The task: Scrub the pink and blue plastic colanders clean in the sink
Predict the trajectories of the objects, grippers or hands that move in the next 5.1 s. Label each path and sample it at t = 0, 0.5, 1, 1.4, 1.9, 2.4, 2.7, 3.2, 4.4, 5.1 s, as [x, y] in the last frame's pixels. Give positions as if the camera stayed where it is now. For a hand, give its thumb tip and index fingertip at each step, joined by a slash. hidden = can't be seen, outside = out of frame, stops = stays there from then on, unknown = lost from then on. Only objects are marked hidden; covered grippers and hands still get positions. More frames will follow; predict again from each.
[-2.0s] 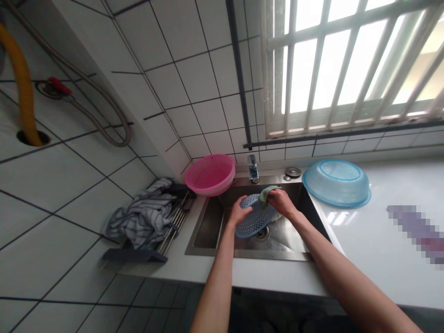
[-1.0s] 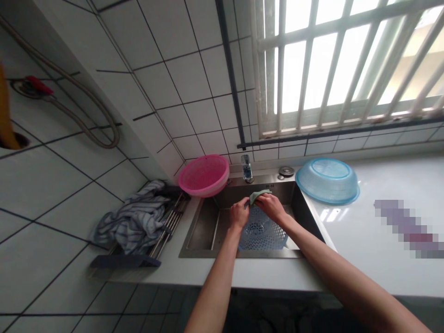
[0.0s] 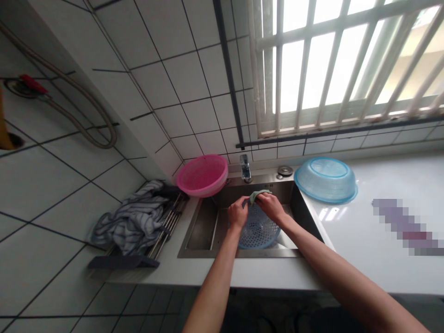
blue perforated plastic colander: [258, 225] [258, 225] [258, 227] [258, 212] [256, 221] [254, 219] [257, 222] [252, 217] [255, 221] [254, 210]
green scrubbing cloth: [257, 195] [256, 196] [255, 195] [267, 188] [260, 192] [264, 191] [259, 191] [261, 189] [258, 194] [265, 187]
left hand: [247, 202]/[249, 197] [247, 202]/[250, 197] [246, 202]/[249, 197] [239, 199]/[237, 191] [241, 198]/[243, 192] [239, 198]/[241, 194] [238, 199]/[240, 194] [233, 198]/[234, 193] [245, 200]/[248, 195] [233, 198]/[234, 194]
right hand: [257, 200]/[255, 200] [258, 200]/[255, 200] [258, 200]/[254, 201] [269, 191]/[267, 191] [261, 195]/[259, 196] [262, 195]/[260, 195] [260, 196]/[257, 196] [263, 194]/[260, 195] [259, 198]/[257, 198] [268, 190]/[266, 192]

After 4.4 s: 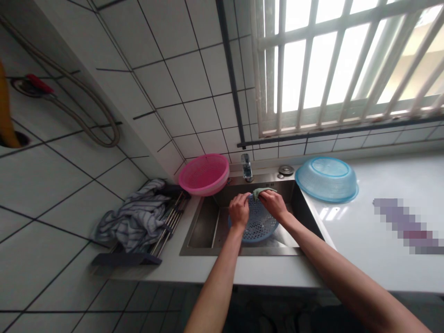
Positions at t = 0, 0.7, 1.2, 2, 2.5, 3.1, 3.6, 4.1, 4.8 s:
blue perforated plastic colander: [257, 219] [255, 209] [253, 218] [257, 210] [255, 220] [255, 217] [256, 218] [258, 220] [254, 216]
green scrubbing cloth: [259, 192] [267, 186] [260, 192] [268, 186] [256, 194] [260, 189] stops
left hand: [246, 198]/[249, 194] [234, 197]/[235, 192] [244, 197]/[245, 190] [242, 196]/[238, 193] [246, 199]/[248, 192] [239, 196]/[240, 193] [240, 197]/[241, 194] stops
right hand: [260, 196]/[259, 197] [269, 189]/[267, 191] [262, 195]/[260, 196] [270, 189]/[268, 190] [260, 196]/[258, 197] [263, 193]/[260, 194] stops

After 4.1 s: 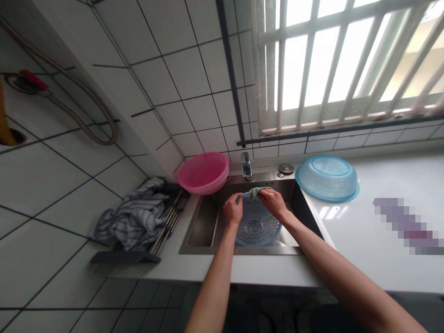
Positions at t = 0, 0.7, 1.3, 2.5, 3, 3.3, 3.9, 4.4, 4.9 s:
blue perforated plastic colander: [257, 219] [253, 215] [257, 213] [258, 217] [259, 220] [252, 205] [259, 216] [254, 210] [256, 211]
green scrubbing cloth: [256, 191] [258, 190] [266, 187] [259, 192] [257, 193] [269, 185] [262, 190] [265, 188] [265, 188]
left hand: [241, 196]/[243, 194] [240, 197]/[244, 192] [240, 196]/[241, 192] [242, 198]/[245, 195] [244, 198]/[248, 196] [232, 195]/[232, 192] [244, 198]/[248, 192] [238, 196]/[241, 191] [239, 195]/[242, 191]
right hand: [260, 194]/[258, 196] [262, 193]/[261, 193] [266, 191]/[264, 192] [262, 194]/[261, 196] [259, 195]/[258, 197] [269, 188]/[267, 189] [264, 195]/[261, 197] [267, 192]/[265, 195] [267, 192]/[263, 195]

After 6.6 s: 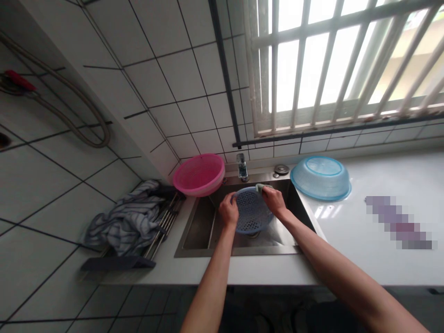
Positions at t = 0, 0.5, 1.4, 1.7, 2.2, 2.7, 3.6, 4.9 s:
blue perforated plastic colander: [252, 211] [248, 201] [248, 207] [252, 216] [255, 208] [249, 214] [250, 209] [257, 225]
green scrubbing cloth: [260, 188] [269, 183] [264, 186] [254, 192] [266, 186] [263, 189] [267, 186] [251, 197]
left hand: [235, 197]/[238, 193] [226, 197]/[224, 192] [228, 196]/[229, 193] [236, 197]/[239, 194] [237, 198]/[229, 186] [234, 198]/[236, 195] [229, 198]/[231, 194] [242, 200]/[244, 198]
right hand: [263, 193]/[259, 196] [269, 187]/[268, 188] [266, 190]/[265, 193] [259, 193]/[257, 196] [268, 189]/[266, 192] [264, 193]/[261, 196] [267, 189]/[265, 191] [256, 198]/[252, 201]

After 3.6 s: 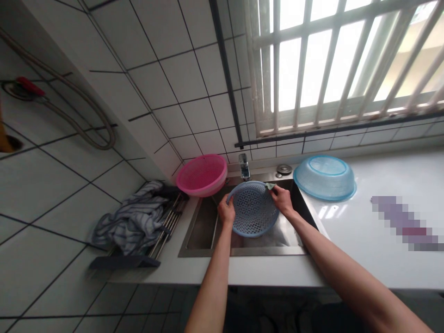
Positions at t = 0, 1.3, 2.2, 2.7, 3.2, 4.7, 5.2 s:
blue perforated plastic colander: [253, 209] [259, 225] [255, 210] [252, 206] [259, 224] [256, 217] [255, 217]
green scrubbing cloth: [270, 186] [253, 197] [266, 186] [270, 185] [252, 197] [255, 192] [258, 191]
left hand: [232, 198]/[233, 195] [244, 200]/[246, 199] [234, 196]/[235, 195] [231, 198]/[230, 193] [245, 201]/[250, 197] [240, 200]/[244, 196] [239, 199]/[243, 195]
right hand: [269, 189]/[268, 191] [258, 199]/[255, 202] [267, 191]/[266, 194] [270, 188]/[268, 189] [257, 199]/[253, 202] [261, 196]/[257, 198] [261, 195]/[260, 198]

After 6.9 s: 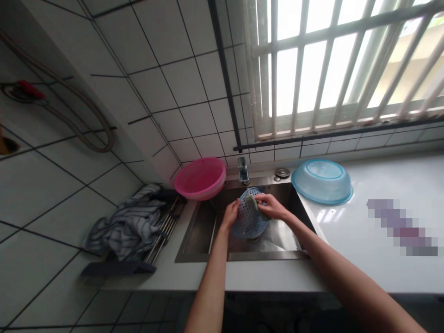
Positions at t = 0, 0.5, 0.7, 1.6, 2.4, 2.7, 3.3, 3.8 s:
green scrubbing cloth: [252, 203] [250, 197] [242, 204] [241, 205] [255, 198] [244, 207] [249, 200] [254, 201]
left hand: [242, 199]/[245, 204] [238, 196]/[242, 204] [238, 197]/[242, 203] [232, 197]/[235, 207] [239, 198]/[240, 208] [232, 200]/[236, 203] [235, 195]/[238, 209] [238, 197]/[240, 208]
right hand: [254, 208]/[249, 206] [250, 208]/[242, 203] [246, 213]/[239, 209] [248, 211]/[242, 203] [260, 198]/[257, 192] [250, 209]/[244, 200] [252, 205]/[246, 197] [259, 200]/[254, 193]

